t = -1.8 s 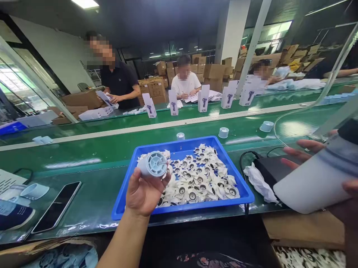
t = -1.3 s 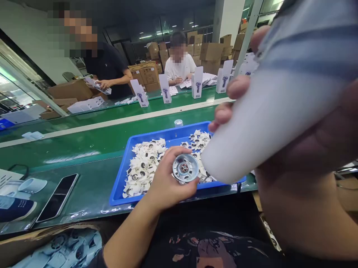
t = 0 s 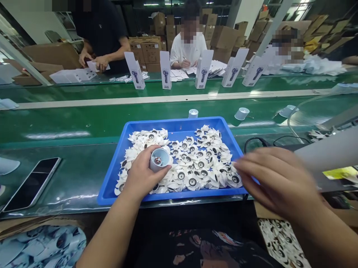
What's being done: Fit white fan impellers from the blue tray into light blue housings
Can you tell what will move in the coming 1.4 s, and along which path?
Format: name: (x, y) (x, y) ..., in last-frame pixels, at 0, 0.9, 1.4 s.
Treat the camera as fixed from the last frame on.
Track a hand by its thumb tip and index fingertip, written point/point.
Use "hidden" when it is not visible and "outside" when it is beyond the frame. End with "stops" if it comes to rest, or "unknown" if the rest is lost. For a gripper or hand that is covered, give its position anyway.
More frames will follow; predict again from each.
light blue housing: (160, 159) (160, 164) (146, 160)
left hand: (169, 164)/(160, 149) (166, 168)/(162, 150) (158, 163)/(146, 148)
right hand: (229, 158)/(228, 154) (200, 157)/(195, 151) (190, 155)/(189, 149)

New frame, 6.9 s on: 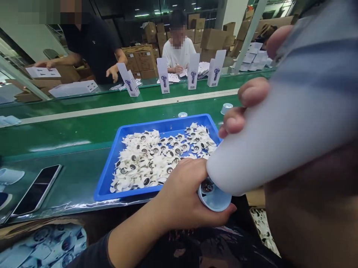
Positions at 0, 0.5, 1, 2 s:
light blue housing: (215, 195) (173, 166) (148, 159) (152, 161)
electric screwdriver with white sleeve: hidden (276, 131) (292, 122) (292, 122)
left hand: (232, 205)/(220, 187) (181, 173)/(176, 144) (158, 160)/(151, 150) (158, 165)/(151, 150)

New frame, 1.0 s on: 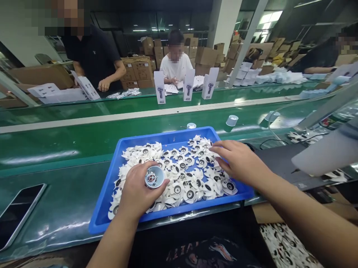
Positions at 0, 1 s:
right hand: (218, 160)/(211, 156) (191, 154)/(199, 154)

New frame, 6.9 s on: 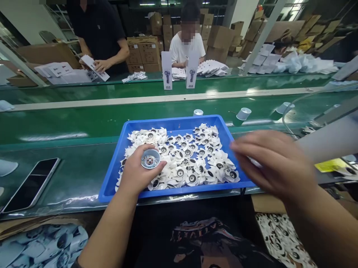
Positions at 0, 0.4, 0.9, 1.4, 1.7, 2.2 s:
light blue housing: (150, 159) (148, 155) (170, 171) (187, 188) (187, 194) (186, 188)
white fan impeller: hidden hidden (208, 165) (195, 184) hidden hidden
left hand: (164, 160)/(155, 150) (158, 159)/(144, 141) (178, 178)/(172, 154) (192, 192)/(193, 170) (191, 191)/(193, 174) (196, 199)/(188, 168)
right hand: (221, 145)/(220, 141) (212, 141)/(214, 140) (215, 169)/(203, 162) (199, 189)/(196, 181) (188, 190)/(186, 186) (201, 213)/(189, 186)

